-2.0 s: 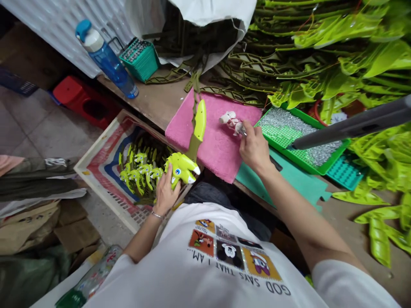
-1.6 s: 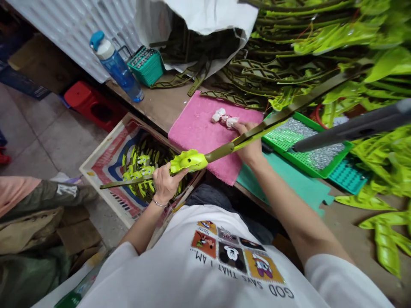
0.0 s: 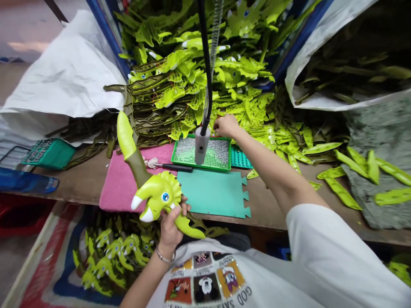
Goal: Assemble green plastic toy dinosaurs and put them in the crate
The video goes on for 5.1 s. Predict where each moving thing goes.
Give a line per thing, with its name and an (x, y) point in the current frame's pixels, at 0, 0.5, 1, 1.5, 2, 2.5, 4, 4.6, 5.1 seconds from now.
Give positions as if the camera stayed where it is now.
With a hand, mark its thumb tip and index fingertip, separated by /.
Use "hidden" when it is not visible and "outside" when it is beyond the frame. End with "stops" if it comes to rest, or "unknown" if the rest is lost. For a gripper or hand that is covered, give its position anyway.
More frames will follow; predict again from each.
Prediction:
assembled green toy dinosaur sword: (152, 187) (153, 183) (153, 186) (158, 189) (154, 195) (134, 209) hidden hidden hidden
left hand: (180, 205)/(179, 198) (180, 203)/(179, 199) (178, 205)/(177, 203) (184, 210)/(182, 208) (179, 215)/(176, 208) (157, 223)/(160, 224) (177, 80)/(164, 59) unknown

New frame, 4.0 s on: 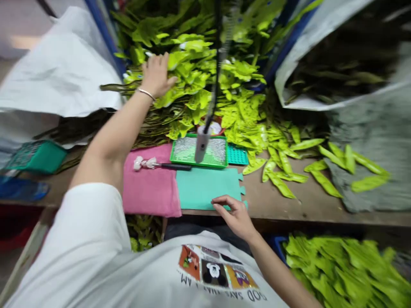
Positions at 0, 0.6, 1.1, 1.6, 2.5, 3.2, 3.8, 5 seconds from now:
green dinosaur half shell with olive blade: hidden hidden (187, 192) (200, 185) (195, 189) stops
right hand: (215, 203)/(213, 204) (276, 175)/(273, 173) (298, 155)/(291, 150) (248, 152)/(245, 149) (222, 193)/(224, 192) (237, 150)/(233, 151) (221, 192)/(224, 192) (220, 188)/(222, 186)

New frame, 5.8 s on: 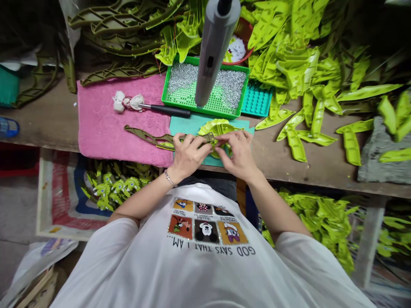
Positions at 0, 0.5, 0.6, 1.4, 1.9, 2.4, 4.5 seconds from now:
green dinosaur half shell with olive blade: (183, 141) (182, 138) (181, 138) (183, 137) (183, 136) (182, 137) (209, 142)
left hand: (213, 149)/(210, 148) (211, 148)/(209, 146) (211, 150)/(211, 147) (207, 157)/(213, 150) (204, 149)/(205, 150) (208, 147)/(206, 149) (376, 150)/outside
right hand: (218, 147)/(215, 140) (217, 147)/(216, 149) (217, 147)/(217, 147) (216, 147)/(218, 144) (214, 150)/(216, 153) (214, 151)/(217, 155) outside

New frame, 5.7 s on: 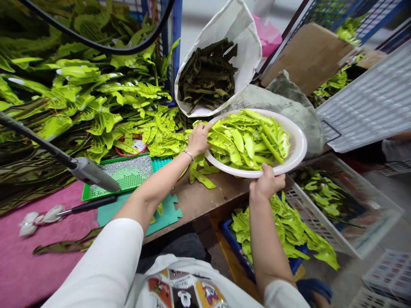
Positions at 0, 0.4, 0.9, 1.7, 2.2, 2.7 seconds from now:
batch of lime green plastic parts: (247, 140) (252, 142) (256, 141) (248, 143) stops
left hand: (210, 139)/(211, 129) (219, 147)/(228, 119) (224, 147)/(237, 140) (212, 139)/(223, 123) (223, 138)/(231, 125) (212, 134)/(217, 126)

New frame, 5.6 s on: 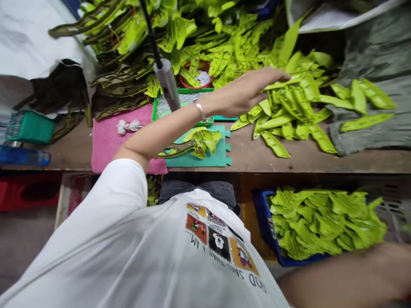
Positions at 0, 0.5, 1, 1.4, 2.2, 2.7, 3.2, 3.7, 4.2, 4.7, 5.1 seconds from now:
green dinosaur half shell with olive blade: (183, 147) (176, 149) (174, 151) (173, 151) (176, 151) stops
left hand: (256, 92)/(260, 87) (185, 157)/(181, 141) (194, 163)/(197, 154) (191, 162)/(199, 156) (190, 164)/(202, 160) (190, 164)/(200, 161) (191, 165)/(200, 162) (193, 169)/(201, 163) (193, 169)/(201, 163) (196, 169)/(204, 160) (196, 170)/(203, 159)

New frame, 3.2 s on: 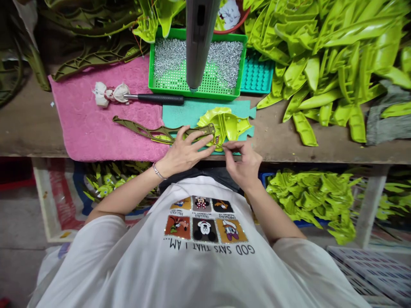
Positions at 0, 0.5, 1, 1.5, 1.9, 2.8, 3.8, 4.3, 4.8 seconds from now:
left hand: (202, 152)/(214, 149) (204, 157)/(215, 151) (204, 157)/(215, 150) (208, 158)/(219, 146) (207, 158)/(218, 146) (206, 155)/(217, 147) (206, 157)/(216, 145) (205, 155)/(214, 142) (214, 167)/(221, 146)
right hand: (226, 149)/(226, 150) (224, 147)/(229, 154) (224, 146)/(234, 148) (224, 145)/(235, 147) (224, 146)/(235, 148) (225, 145)/(235, 148) (225, 145)/(235, 151) stops

